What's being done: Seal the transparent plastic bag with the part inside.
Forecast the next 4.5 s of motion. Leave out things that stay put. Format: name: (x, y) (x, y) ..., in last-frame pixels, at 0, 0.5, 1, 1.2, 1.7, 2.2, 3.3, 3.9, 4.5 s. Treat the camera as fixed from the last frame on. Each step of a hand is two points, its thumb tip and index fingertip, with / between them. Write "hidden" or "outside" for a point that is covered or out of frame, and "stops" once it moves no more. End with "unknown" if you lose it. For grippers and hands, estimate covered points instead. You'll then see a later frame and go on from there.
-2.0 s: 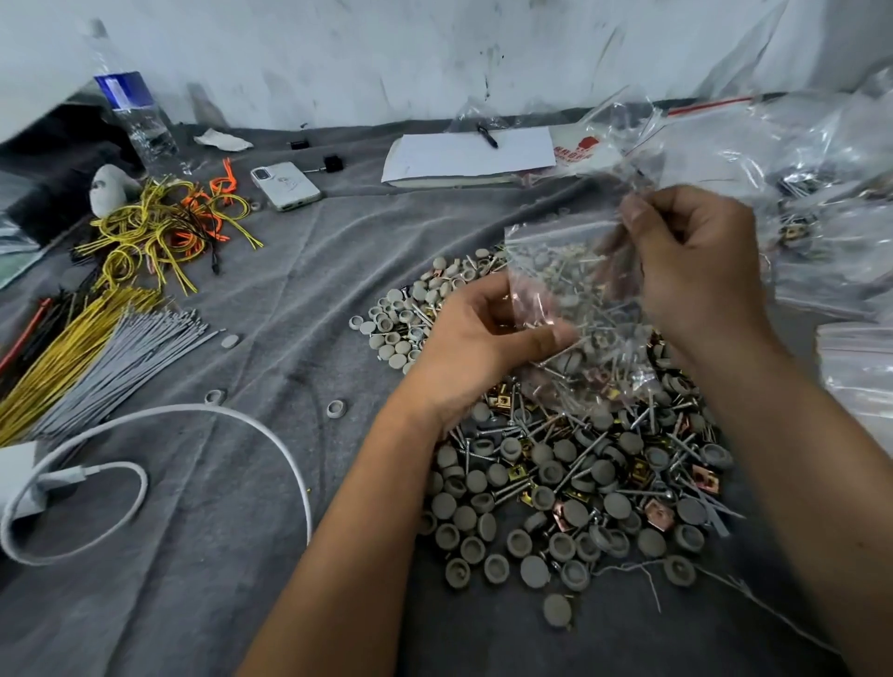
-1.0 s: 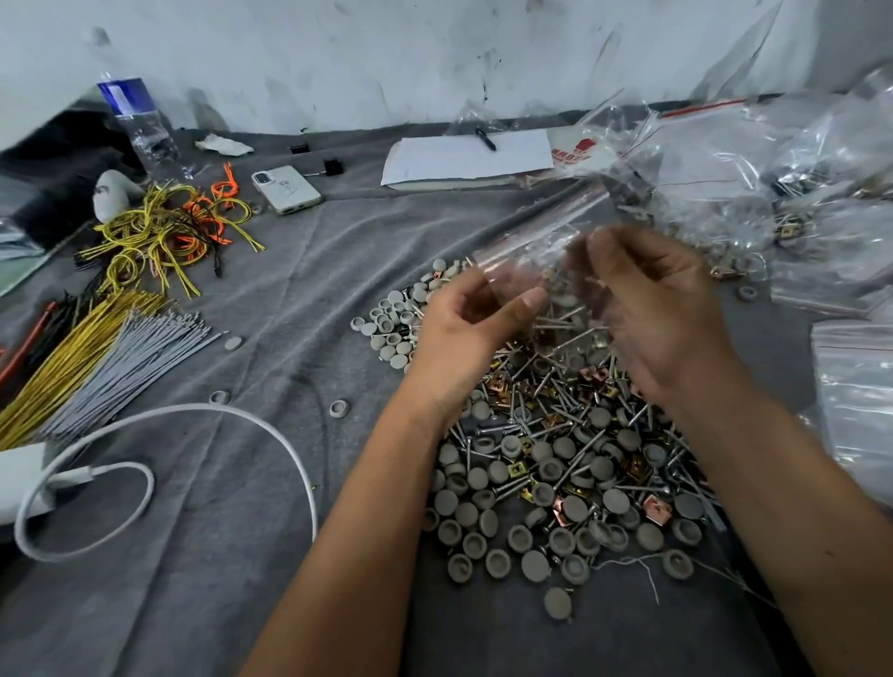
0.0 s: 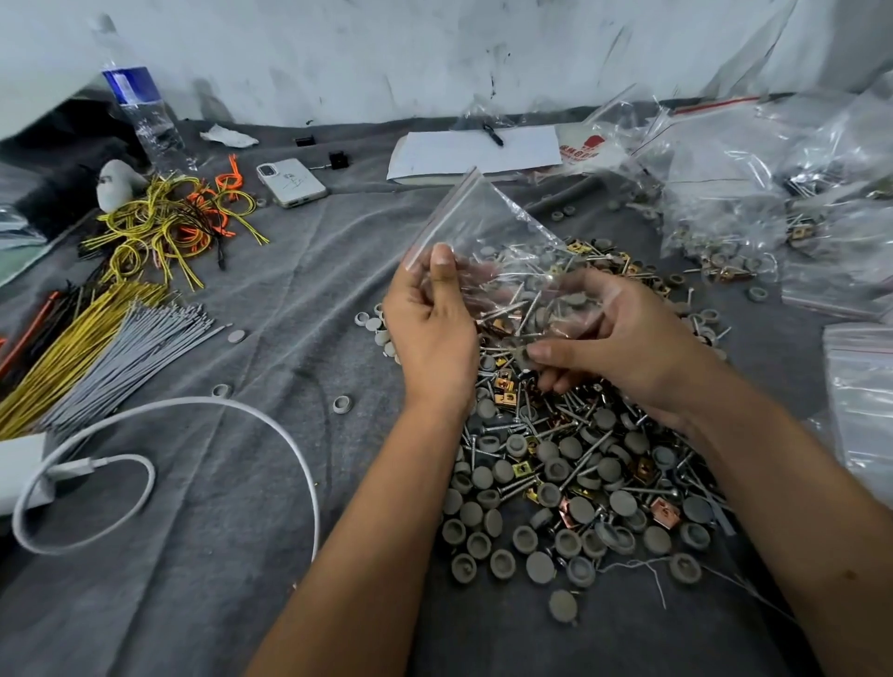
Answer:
clear zip bag filled with screws and caps: (505, 265) (523, 239) (538, 305) (550, 324) (549, 333) (548, 352) (551, 354) (555, 355) (557, 365)
left hand: (437, 250)/(467, 265) (475, 234)/(500, 256) (506, 264)/(521, 280) (525, 288)/(536, 282) (524, 284)/(532, 285) (542, 308)/(540, 304) (540, 312)/(538, 308) (534, 304)/(533, 308) (538, 305)/(542, 308)
right hand: (535, 359)/(538, 294) (552, 287)/(547, 260) (573, 277)/(569, 282) (595, 255)/(581, 257) (583, 268)/(579, 275) (563, 289)/(562, 300) (561, 292)/(559, 293) (566, 292)/(562, 287) (556, 304)/(552, 303)

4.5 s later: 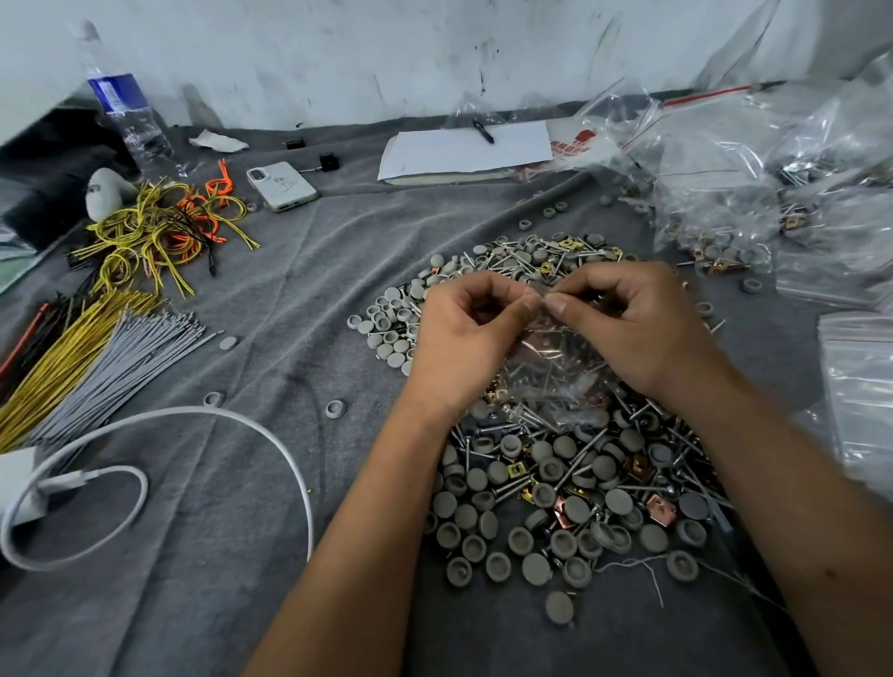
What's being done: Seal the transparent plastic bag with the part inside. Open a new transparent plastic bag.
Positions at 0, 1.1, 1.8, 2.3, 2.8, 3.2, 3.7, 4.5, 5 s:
clear zip bag filled with screws and caps: (550, 363) (540, 351) (535, 346) (534, 338) (524, 292) (654, 217) (739, 200) (732, 221) (732, 221)
small clear zip bag: hidden hidden hidden hidden hidden hidden (824, 492) (835, 505) (839, 466)
stack of empty clear zip bags: (860, 388) (860, 388) (860, 388) (860, 388) (860, 388) (860, 388) (860, 388) outside outside
left hand: (528, 303)/(533, 307) (519, 293)/(520, 298) (513, 293)/(515, 295) (494, 284)/(510, 287) (442, 240)/(497, 263) (650, 258)/(638, 246) (791, 262)/(758, 262) (848, 449)/(804, 387) (808, 429)/(791, 363)
right hand: (547, 302)/(542, 301) (550, 301)/(548, 296) (556, 282)/(557, 283) (574, 271)/(571, 263) (552, 297)/(540, 300) (694, 205)/(681, 211) (853, 227)/(852, 230) (877, 394)/(860, 325) outside

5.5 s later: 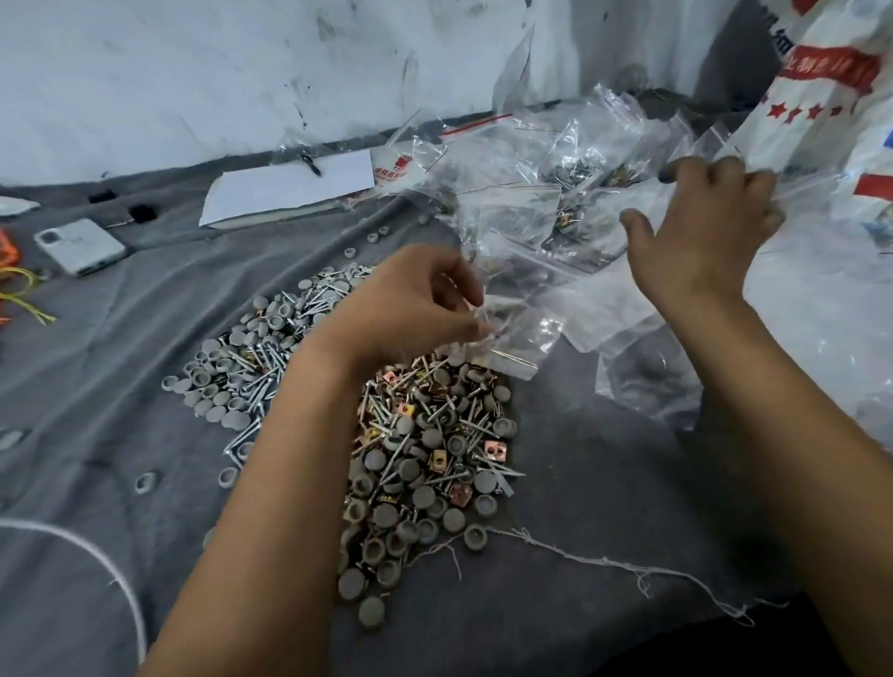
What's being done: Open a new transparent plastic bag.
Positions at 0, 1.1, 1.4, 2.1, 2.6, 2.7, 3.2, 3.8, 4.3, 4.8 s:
small clear zip bag: (513, 336) (321, 354) (321, 350) (323, 354) (317, 347) (317, 351) (274, 326) (284, 332) stops
stack of empty clear zip bags: (593, 290) (483, 339) stops
left hand: (482, 335)/(477, 310) (343, 358)/(307, 347) (336, 358)/(319, 347) (316, 351)/(330, 357) (315, 353)/(315, 357) (317, 354)/(317, 356) (336, 372)/(301, 349) (321, 353)/(316, 363) (336, 363)/(327, 372) (320, 359)/(327, 361)
right hand: (627, 211)/(666, 189) (301, 333)/(324, 354) (331, 341)/(319, 354) (328, 337)/(323, 359) (328, 328)/(322, 350) (329, 328)/(322, 351) (308, 338)/(324, 359) (310, 335)/(322, 367) (324, 339)/(338, 380) (320, 343)/(318, 375)

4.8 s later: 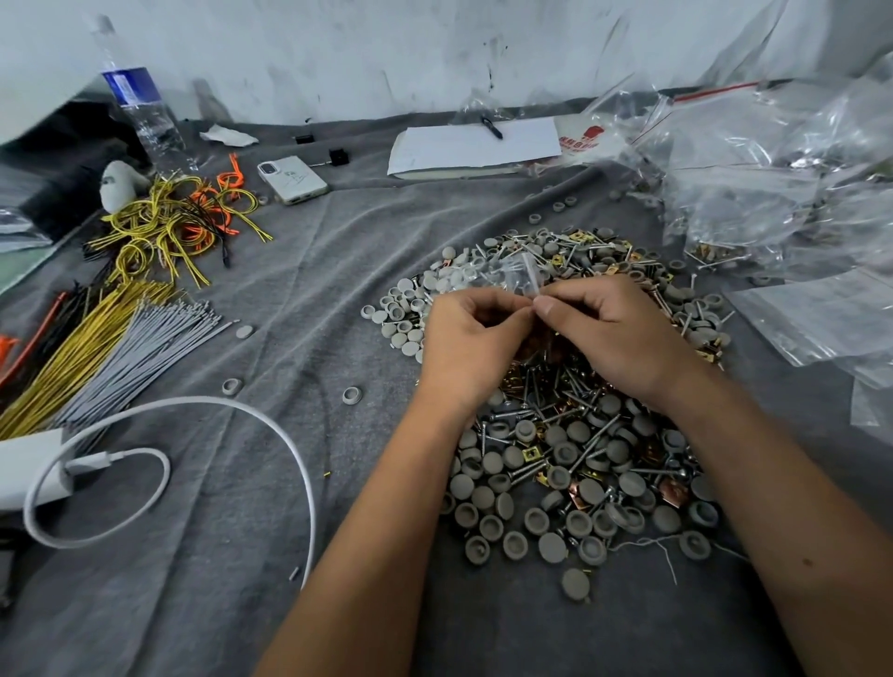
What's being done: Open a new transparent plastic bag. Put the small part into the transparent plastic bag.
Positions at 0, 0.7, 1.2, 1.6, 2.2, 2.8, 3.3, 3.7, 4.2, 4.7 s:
small clear zip bag: (505, 276) (514, 273) (523, 283) (515, 284) (437, 280) (456, 306) (471, 308) (499, 325) stops
left hand: (527, 315)/(538, 318) (536, 290)/(525, 321) (520, 295)/(519, 321) (510, 322)/(500, 333) (414, 287)/(411, 293) (451, 334)/(450, 334) (477, 322)/(468, 335) (506, 330)/(488, 339) (486, 311)/(486, 316) (488, 297)/(482, 307)
right hand: (538, 299)/(527, 331) (538, 293)/(531, 323) (539, 304)/(527, 319) (564, 291)/(567, 306) (495, 341)/(519, 307) (472, 450)/(467, 434) (503, 370)/(487, 351) (521, 334)/(512, 312) (523, 332)/(517, 316) (511, 322)/(503, 290)

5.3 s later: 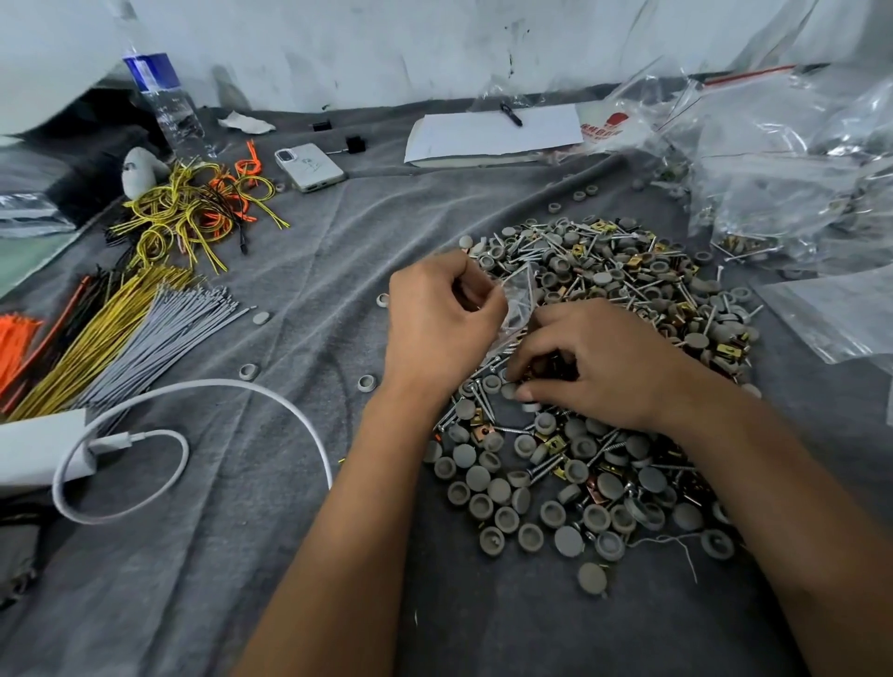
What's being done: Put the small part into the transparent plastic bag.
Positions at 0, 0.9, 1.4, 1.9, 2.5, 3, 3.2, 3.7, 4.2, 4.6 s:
small clear zip bag: (511, 310) (511, 315) (515, 321) (511, 305) (509, 290) (507, 311) (513, 319) (508, 307) (475, 285) (393, 234)
left hand: (495, 290)/(491, 302) (498, 293)/(495, 304) (513, 297)/(507, 307) (502, 283)/(496, 297) (495, 279)/(490, 294) (500, 287)/(498, 301) (500, 284)/(498, 302) (497, 274)/(492, 296) (451, 256)/(452, 277) (354, 229)/(363, 252)
right hand: (508, 394)/(502, 378) (502, 411)/(500, 389) (531, 312)/(529, 294) (536, 297)/(550, 292) (481, 391)/(480, 376) (521, 312)/(512, 307) (534, 304)/(524, 292) (541, 289)/(529, 266) (499, 377)/(508, 358) (497, 395)/(485, 369)

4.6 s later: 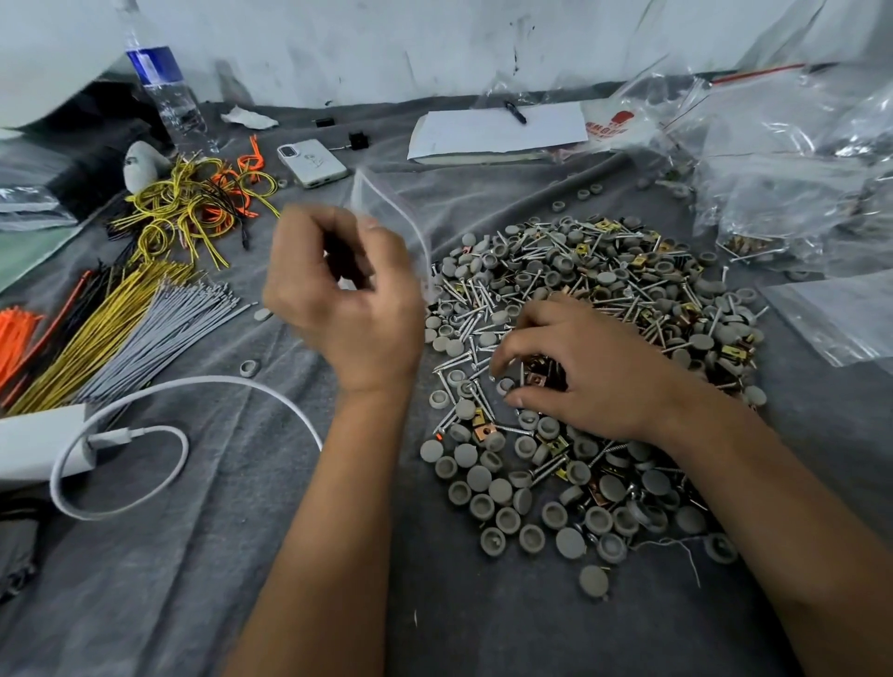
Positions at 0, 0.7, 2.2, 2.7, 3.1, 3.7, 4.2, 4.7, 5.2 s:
small clear zip bag: (396, 230) (494, 307) (478, 290) (487, 292) (489, 294) (523, 322) (511, 308) (480, 289) (494, 296)
left hand: (357, 225)/(366, 249) (476, 291)/(471, 312) (457, 266)/(462, 286) (468, 266)/(469, 290) (467, 270)/(464, 299) (514, 298)/(514, 318) (496, 278)/(494, 304) (462, 266)/(466, 285) (473, 275)/(474, 298)
right hand: (499, 394)/(488, 368) (528, 348)/(523, 332) (486, 459)/(485, 446) (501, 434)/(500, 438) (493, 442)/(496, 439) (546, 305)/(549, 300) (538, 300)/(534, 279) (508, 382)/(491, 363) (533, 303)/(526, 283)

